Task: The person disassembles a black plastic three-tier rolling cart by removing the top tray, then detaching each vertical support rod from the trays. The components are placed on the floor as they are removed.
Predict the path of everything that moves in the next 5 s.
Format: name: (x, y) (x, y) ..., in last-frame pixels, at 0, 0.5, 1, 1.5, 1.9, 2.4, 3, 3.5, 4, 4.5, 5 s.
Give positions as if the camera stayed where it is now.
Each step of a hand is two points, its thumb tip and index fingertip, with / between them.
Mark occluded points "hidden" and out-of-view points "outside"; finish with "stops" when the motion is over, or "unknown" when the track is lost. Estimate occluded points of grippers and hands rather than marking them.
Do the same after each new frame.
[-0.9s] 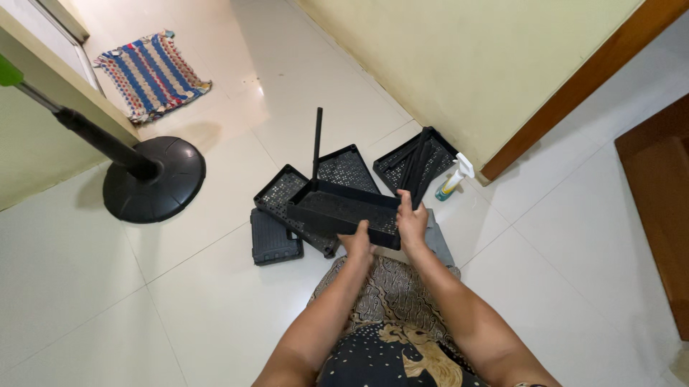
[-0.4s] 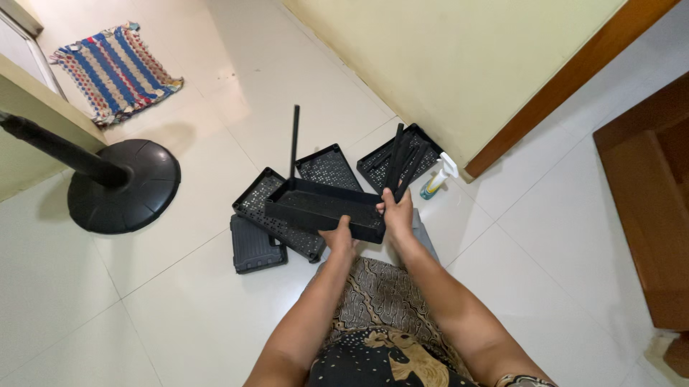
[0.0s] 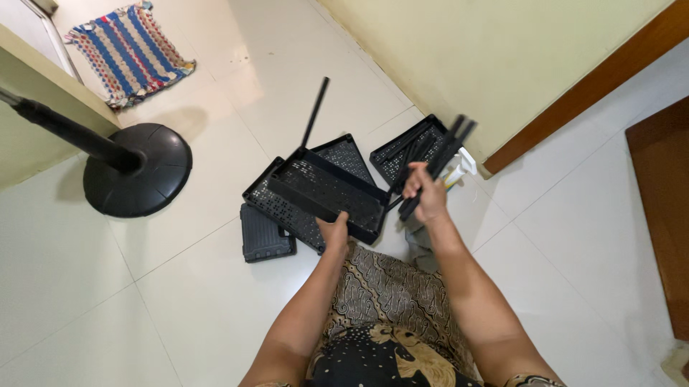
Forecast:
black perforated plastic tray: (328, 196) (316, 196) (338, 193) (346, 194) (360, 196) (358, 191) (372, 194) (376, 188) (380, 197) (383, 192) (396, 166)
pair of black support rods: (438, 167) (419, 188) hidden hidden hidden hidden hidden hidden hidden hidden hidden
black support rod: (404, 167) (391, 164) (414, 169) (423, 168) (420, 172) (432, 168) (458, 173) (470, 176) (451, 167) (461, 173) (444, 180)
black support rod: (314, 113) (298, 117) (334, 107) (346, 104) (371, 103) (366, 92) (388, 101) (400, 95) (399, 106) (411, 102) (458, 79)
left hand: (345, 213)/(323, 207) (332, 212)/(314, 209) (340, 212)/(319, 205) (335, 207)/(319, 196) (331, 202)/(330, 187) (331, 195)/(331, 184) (349, 194)/(346, 185) (353, 189)/(346, 175) (349, 192)/(352, 185) (351, 188)/(351, 181) (387, 195)/(379, 187)
right hand: (421, 168)/(413, 169) (408, 184)/(408, 186) (408, 168)/(403, 172) (408, 177)/(409, 177) (405, 192)/(398, 199) (418, 187)/(417, 173) (441, 176)/(433, 188) (451, 184)/(444, 182) (435, 186)/(433, 181) (437, 193)/(424, 200) (419, 188)/(414, 189)

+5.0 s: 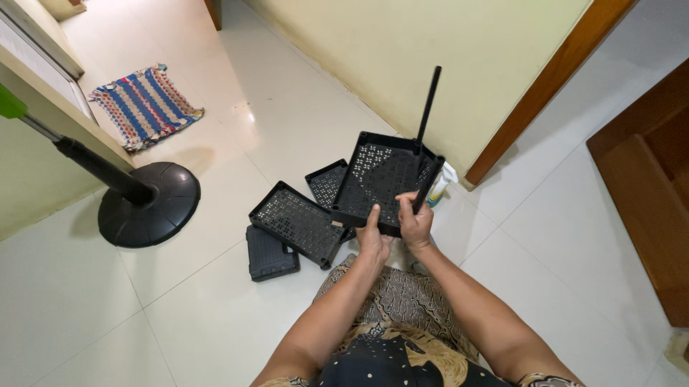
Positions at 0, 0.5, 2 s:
black perforated plastic tray: (382, 183) (370, 183) (346, 188)
black support rod: (425, 190) (441, 174) (417, 181)
black support rod: (428, 105) (452, 138) (408, 181)
left hand: (377, 210)/(370, 205) (358, 213)/(349, 201) (371, 213)/(345, 213)
right hand: (404, 198)/(400, 201) (416, 183)/(408, 190) (389, 196)/(389, 191)

